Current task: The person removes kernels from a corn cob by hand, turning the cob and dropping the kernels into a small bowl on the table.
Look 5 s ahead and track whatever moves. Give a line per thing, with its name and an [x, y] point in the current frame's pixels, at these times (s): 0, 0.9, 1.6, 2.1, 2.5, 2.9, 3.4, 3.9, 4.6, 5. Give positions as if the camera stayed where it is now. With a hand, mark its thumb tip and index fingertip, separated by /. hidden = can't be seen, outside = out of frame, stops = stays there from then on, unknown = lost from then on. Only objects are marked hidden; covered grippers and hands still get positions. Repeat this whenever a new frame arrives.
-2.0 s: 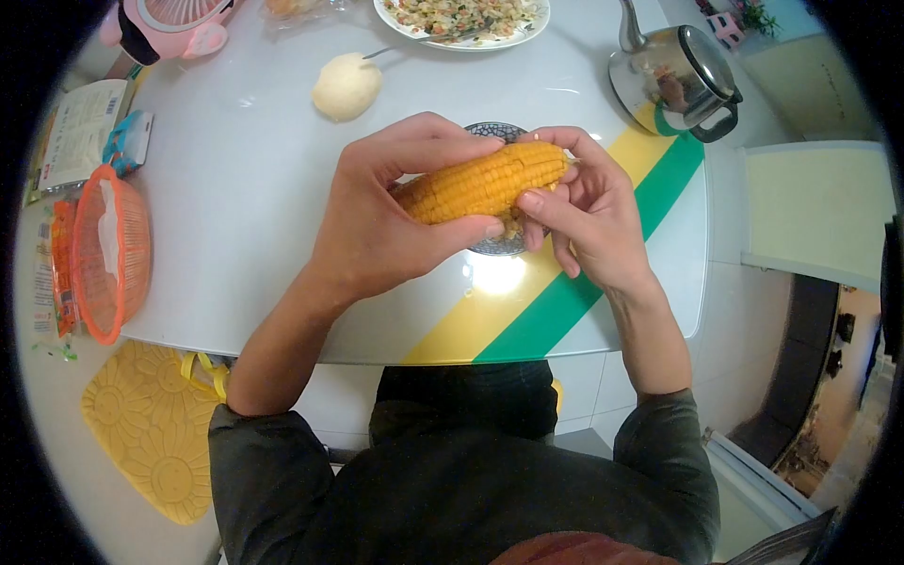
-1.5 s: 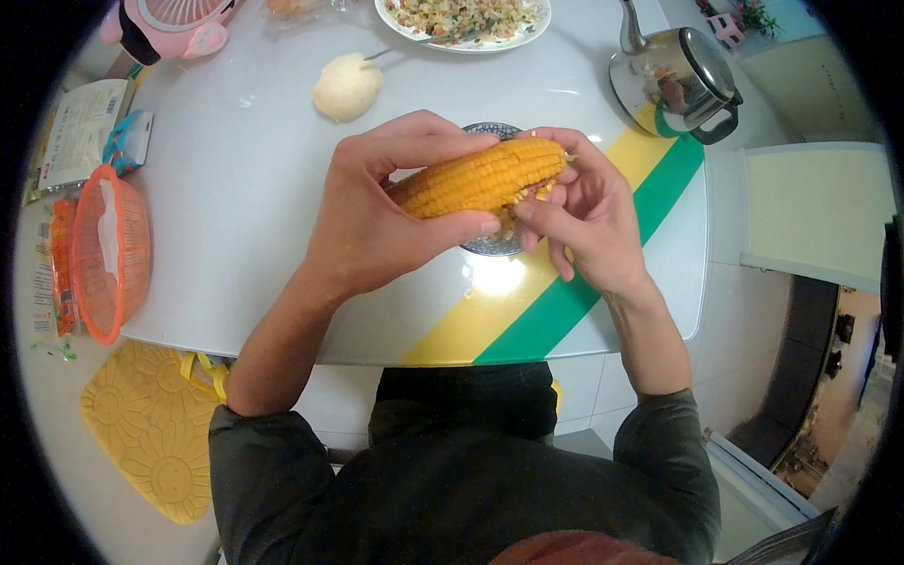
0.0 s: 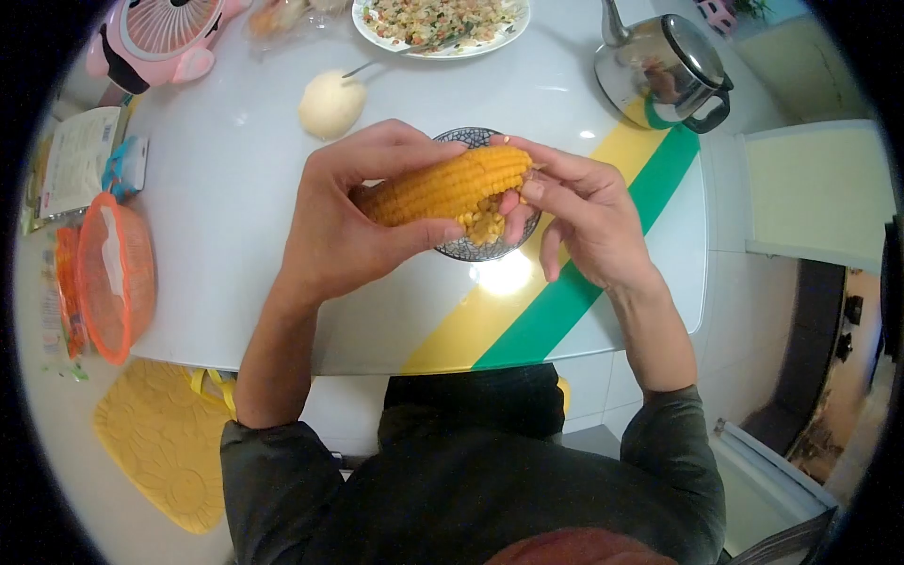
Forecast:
yellow corn cob: [444, 186] [446, 190] [445, 191] [438, 184] [430, 176] [424, 175] [432, 179] [431, 178] [427, 183] [423, 182]
left hand: [451, 235]/[461, 153] [446, 234]/[463, 155] [445, 237]/[464, 155] [437, 228]/[453, 150] [432, 222]/[440, 144] [426, 217]/[433, 144] [431, 223]/[442, 149] stops
right hand: [530, 184]/[494, 146] [513, 189]/[488, 145] [511, 193]/[489, 146] [507, 190]/[484, 143] [493, 191]/[473, 136] [478, 206]/[466, 141] [482, 183]/[471, 139] [477, 195]/[467, 143] [485, 182]/[475, 141] [489, 170]/[473, 145]

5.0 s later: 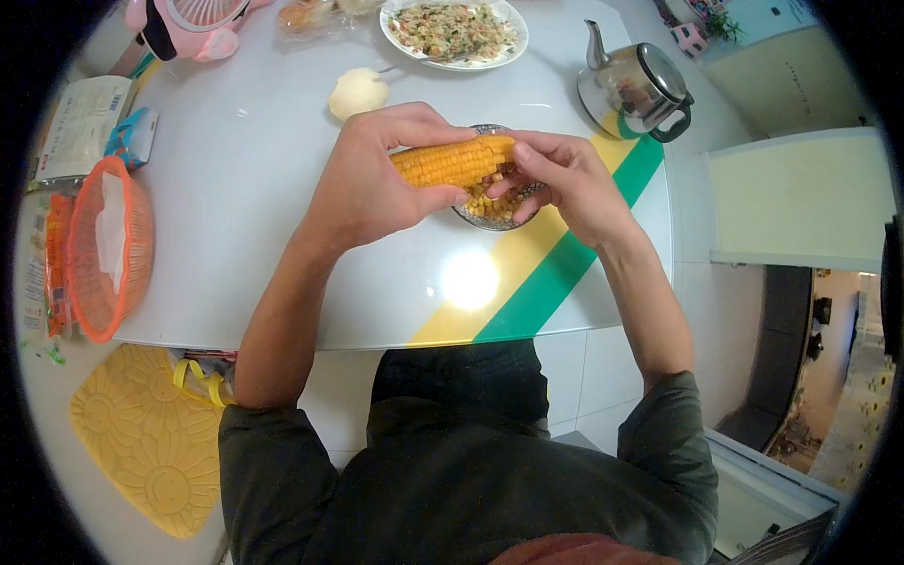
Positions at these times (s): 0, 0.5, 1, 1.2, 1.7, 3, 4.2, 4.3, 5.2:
right hand: [507, 154]/[488, 138] [504, 162]/[487, 136] [508, 173]/[488, 141] [508, 175]/[491, 139] [511, 155]/[489, 141] [510, 160]/[492, 145] [516, 144]/[491, 143] [515, 144]/[492, 143] [504, 149]/[490, 151]

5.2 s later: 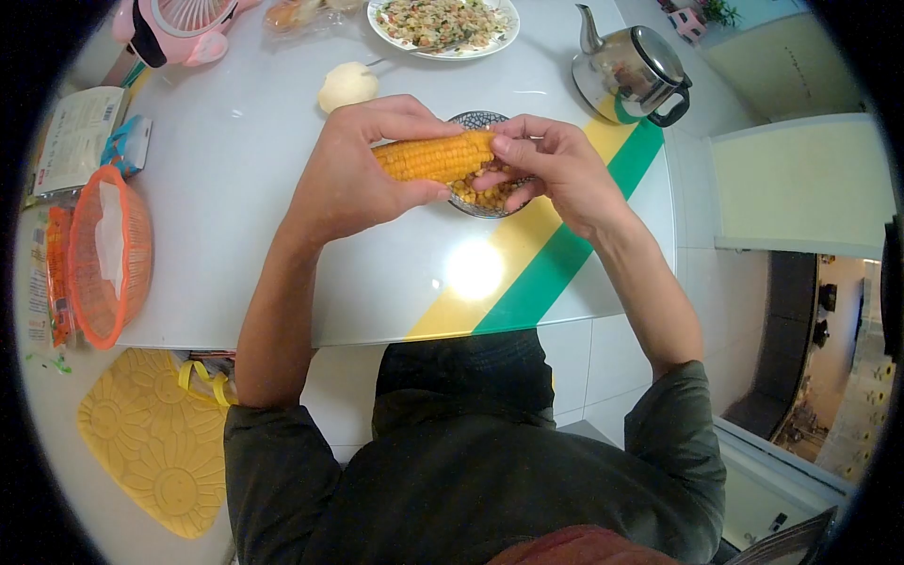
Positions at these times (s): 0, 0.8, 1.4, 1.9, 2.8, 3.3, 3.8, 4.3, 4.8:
yellow corn cob: [435, 157] [434, 155] [437, 148] [445, 154] [444, 150] [450, 154] [455, 156] [453, 155] [459, 161]
left hand: [436, 192]/[459, 131] [436, 190]/[456, 128] [443, 183]/[455, 126] [449, 186]/[462, 127] [454, 183]/[467, 120] [458, 182]/[471, 125] [454, 187]/[472, 127] [456, 188]/[479, 125] [454, 189]/[483, 134]
right hand: [494, 138]/[481, 140] [493, 141]/[480, 143] [484, 144]/[477, 131] [482, 165]/[484, 134] [494, 135]/[481, 124] [495, 158]/[486, 124] [491, 155]/[487, 127] [509, 136]/[489, 121] [506, 152]/[491, 130]

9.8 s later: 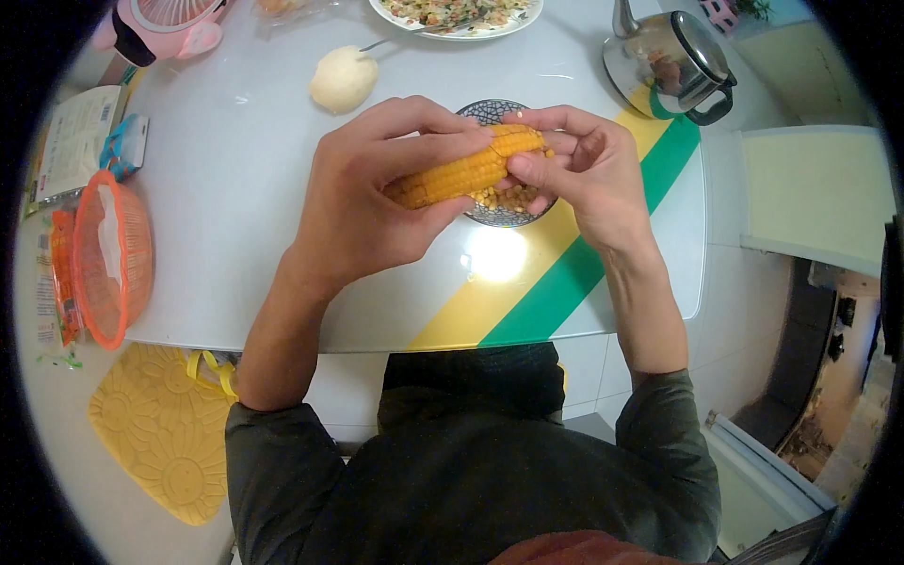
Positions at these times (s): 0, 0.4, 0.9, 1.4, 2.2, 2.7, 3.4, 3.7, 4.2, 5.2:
right hand: [508, 161]/[505, 122] [510, 168]/[507, 121] [522, 136]/[507, 121] [523, 151]/[510, 125] [534, 150]/[513, 126] [533, 152]/[508, 117] [543, 130]/[508, 115] [541, 115]/[503, 113] stops

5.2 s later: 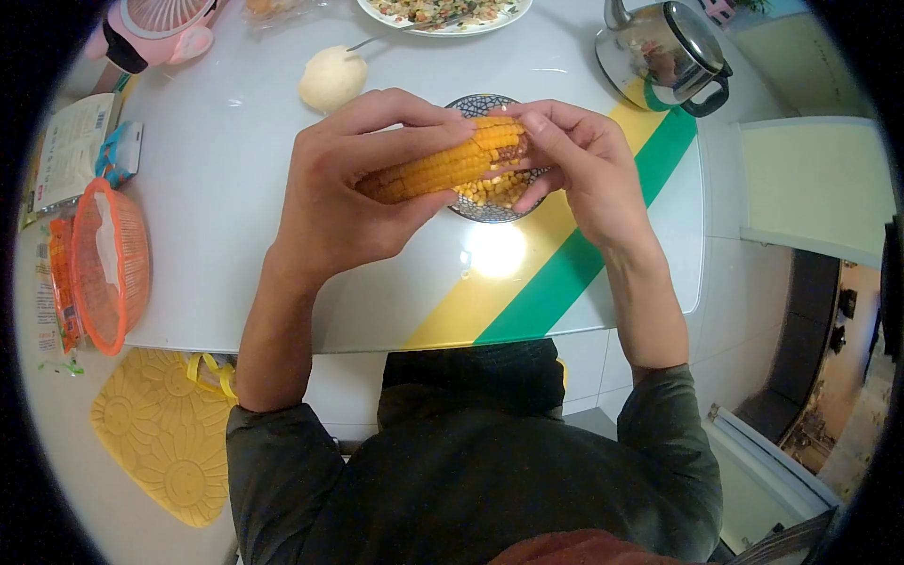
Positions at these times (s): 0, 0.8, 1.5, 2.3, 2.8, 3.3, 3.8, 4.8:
right hand: [529, 109]/[493, 117] [538, 108]/[499, 119] [536, 125]/[498, 125] [513, 131]/[487, 125] [510, 148]/[486, 119] stops

